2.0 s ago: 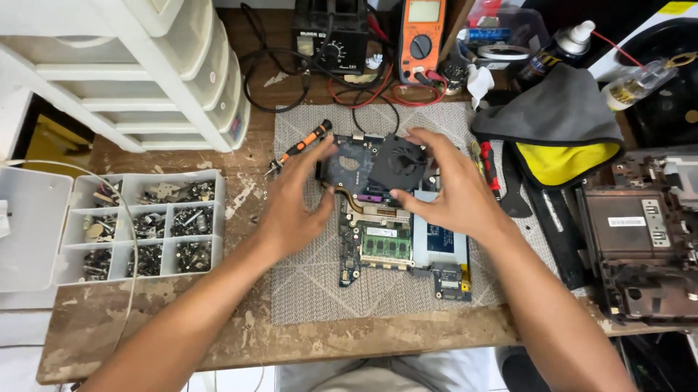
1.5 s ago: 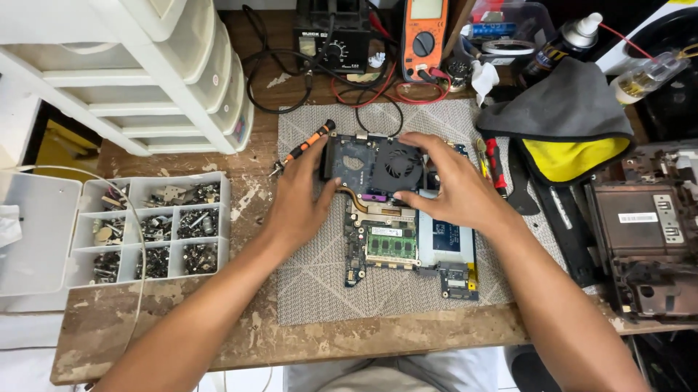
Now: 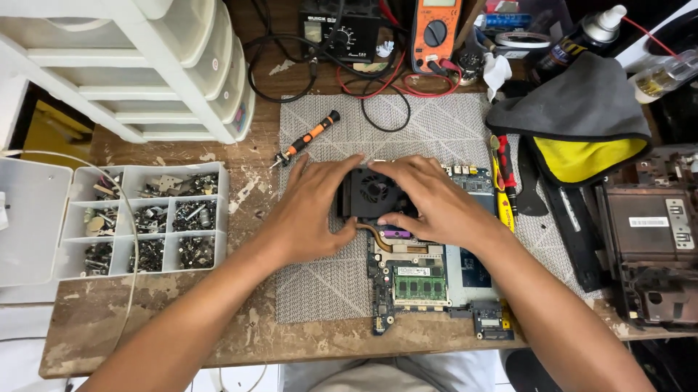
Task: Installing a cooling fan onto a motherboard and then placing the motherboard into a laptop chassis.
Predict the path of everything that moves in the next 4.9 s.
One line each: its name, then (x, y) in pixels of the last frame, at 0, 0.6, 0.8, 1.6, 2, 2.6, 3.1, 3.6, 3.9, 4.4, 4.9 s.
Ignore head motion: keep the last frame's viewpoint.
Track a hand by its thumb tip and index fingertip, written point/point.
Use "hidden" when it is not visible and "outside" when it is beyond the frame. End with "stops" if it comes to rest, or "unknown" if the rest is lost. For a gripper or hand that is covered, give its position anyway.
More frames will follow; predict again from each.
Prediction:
black cooling fan: (375, 193) (375, 194) (375, 193) (375, 195) (376, 194) (378, 194) (378, 193) (375, 193) (383, 193) (390, 196) (385, 193)
blue laptop motherboard: (428, 248) (428, 248) (428, 248) (428, 248) (428, 248) (428, 248) (428, 248) (430, 249) (436, 247) (444, 249) (438, 247)
left hand: (351, 226)/(360, 160) (351, 221)/(361, 159) (350, 223)/(359, 160) (360, 218)/(363, 175) (363, 218)/(364, 173) (364, 218)/(365, 174) (358, 228)/(359, 159) (357, 226)/(357, 158) (362, 230)/(359, 146) (368, 236)/(359, 152) (364, 236)/(361, 148)
right hand: (384, 221)/(371, 171) (386, 221)/(374, 170) (388, 221)/(375, 172) (387, 219)/(400, 135) (392, 218)/(396, 139) (388, 217)/(388, 169) (386, 221)/(387, 176) (388, 226)/(383, 157) (396, 226)/(394, 148) (397, 227)/(405, 173) (393, 222)/(394, 171)

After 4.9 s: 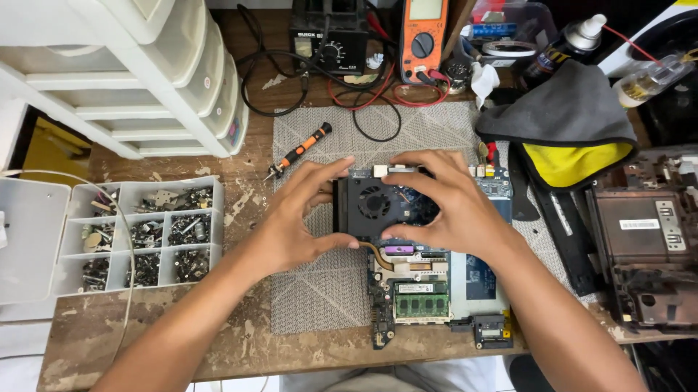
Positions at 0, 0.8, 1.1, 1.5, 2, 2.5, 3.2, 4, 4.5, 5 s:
black cooling fan: (373, 206) (362, 214) stops
orange and black screwdriver: (301, 149) (301, 149) (301, 149) (301, 149) (301, 149) (300, 152) (360, 187) (379, 187) (404, 166) (404, 170)
left hand: (356, 247)/(350, 162) (343, 250)/(346, 185) (329, 214)/(328, 176) (250, 159)/(259, 143) (265, 173)/(263, 172) (276, 189)/(271, 178) (309, 208)/(319, 187) (261, 213)/(253, 205) (332, 191)/(335, 190) (323, 181)/(334, 185)
right hand: (385, 232)/(383, 183) (377, 242)/(368, 191) (375, 245)/(364, 193) (376, 244)/(366, 194) (371, 226)/(366, 186) (372, 210)/(365, 187) (389, 196)/(409, 148) (386, 190)/(385, 183) (425, 162)/(427, 157) (419, 167)/(422, 163)

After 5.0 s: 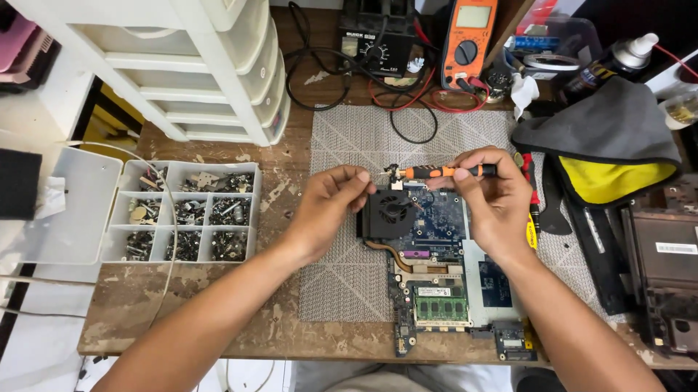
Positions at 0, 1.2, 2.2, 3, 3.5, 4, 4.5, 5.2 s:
orange and black screwdriver: (440, 172) (440, 183) (438, 168) (423, 173) stops
left hand: (361, 176)/(371, 181) (369, 182)/(376, 185) (396, 241)/(397, 197) stops
right hand: (460, 170)/(462, 166) (448, 186)/(468, 172) (445, 179)/(470, 148) (429, 179)/(439, 156) (425, 183)/(437, 158) (427, 182)/(441, 155) (423, 183)/(441, 158) (432, 186)/(441, 163)

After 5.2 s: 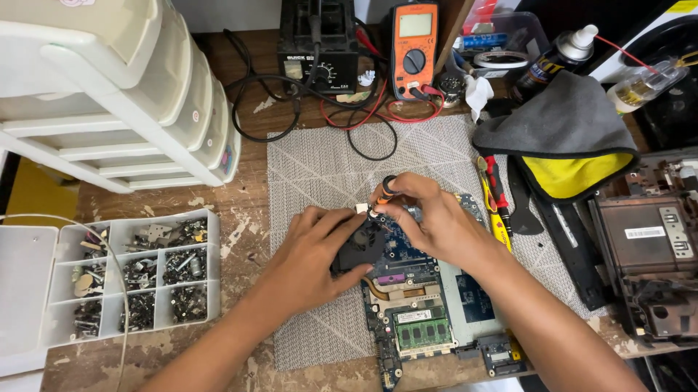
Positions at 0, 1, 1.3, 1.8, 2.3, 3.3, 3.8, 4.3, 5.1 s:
orange and black screwdriver: (384, 195) (405, 186) (418, 197) (412, 208) (405, 221) (369, 259) (371, 257) (368, 249) (366, 262)
left hand: (366, 269)/(364, 220) (355, 273)/(359, 224) (361, 253)/(359, 234) (361, 244)/(361, 241) (369, 272)/(361, 233) (343, 270)/(338, 245) (291, 231)/(297, 212) (244, 250)/(241, 249) (308, 227)/(313, 223)
right hand: (394, 208)/(398, 187) (403, 195)/(432, 164) (416, 204)/(459, 174) (407, 216)/(456, 184) (397, 231)/(440, 190) (371, 272)/(369, 250) (366, 277)/(371, 252) (366, 268)/(382, 237) (359, 275)/(370, 255)

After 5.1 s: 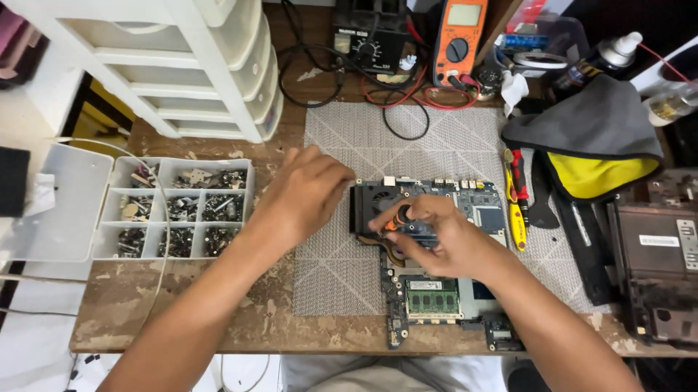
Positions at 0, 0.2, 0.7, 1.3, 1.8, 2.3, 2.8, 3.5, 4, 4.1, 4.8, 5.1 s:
black cooling fan: (382, 209) (382, 209) (382, 209) (382, 209) (382, 209) (382, 209) (382, 209) (382, 209) (384, 208) (383, 209) (390, 196) (394, 188)
blue laptop motherboard: (438, 260) (438, 260) (438, 260) (438, 260) (438, 260) (438, 260) (438, 260) (438, 260) (439, 259) (439, 259) (435, 256) (411, 261)
orange and black screwdriver: (394, 221) (395, 216) (393, 222) (395, 220) (391, 221) (434, 188) (451, 179) (448, 178) (463, 169) (477, 162) (480, 147) (482, 146)
left hand: (342, 185)/(347, 183) (362, 193)/(372, 190) (365, 197)/(379, 174) (373, 197)/(378, 177) (375, 197)/(374, 183) (375, 199)/(373, 177) (382, 204)/(382, 177) (386, 204)/(382, 178) (390, 226)/(390, 181) (392, 245)/(386, 170) (388, 235)/(369, 166) (377, 217)/(395, 152)
right hand: (384, 235)/(401, 213) (383, 234)/(406, 208) (386, 241)/(399, 218) (388, 236)/(402, 211) (379, 241)/(399, 209) (413, 202)/(474, 167) (428, 189)/(500, 166) (428, 192)/(492, 166) (438, 178)/(515, 146) (455, 168)/(528, 150) (464, 158)/(526, 121) (468, 158)/(527, 119)

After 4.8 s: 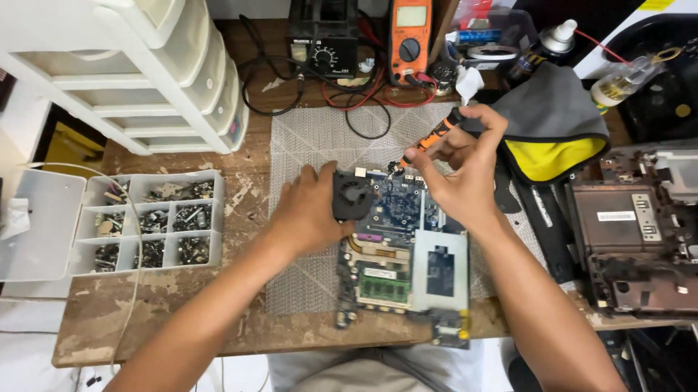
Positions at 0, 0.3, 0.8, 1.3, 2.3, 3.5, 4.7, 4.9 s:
black cooling fan: (353, 195) (358, 187) (371, 185) (369, 185) (367, 186) stops
blue laptop motherboard: (400, 248) (378, 256) (340, 258) stops
orange and black screwdriver: (429, 140) (430, 140) (411, 158) (411, 162) (403, 167) (402, 177) (398, 175) (399, 170)
left hand: (352, 232)/(330, 167) (340, 216)/(354, 152) (336, 193)/(384, 155) (373, 210)/(380, 166) (372, 209)/(379, 166) (375, 212)/(381, 198) (377, 212)/(383, 180) (378, 215)/(382, 181)
right hand: (417, 153)/(466, 113) (419, 152)/(466, 111) (402, 175)/(429, 126) (409, 179)/(428, 139) (404, 181)/(413, 148) (409, 192)/(417, 166) (398, 195)/(406, 161) (386, 189)/(404, 159)

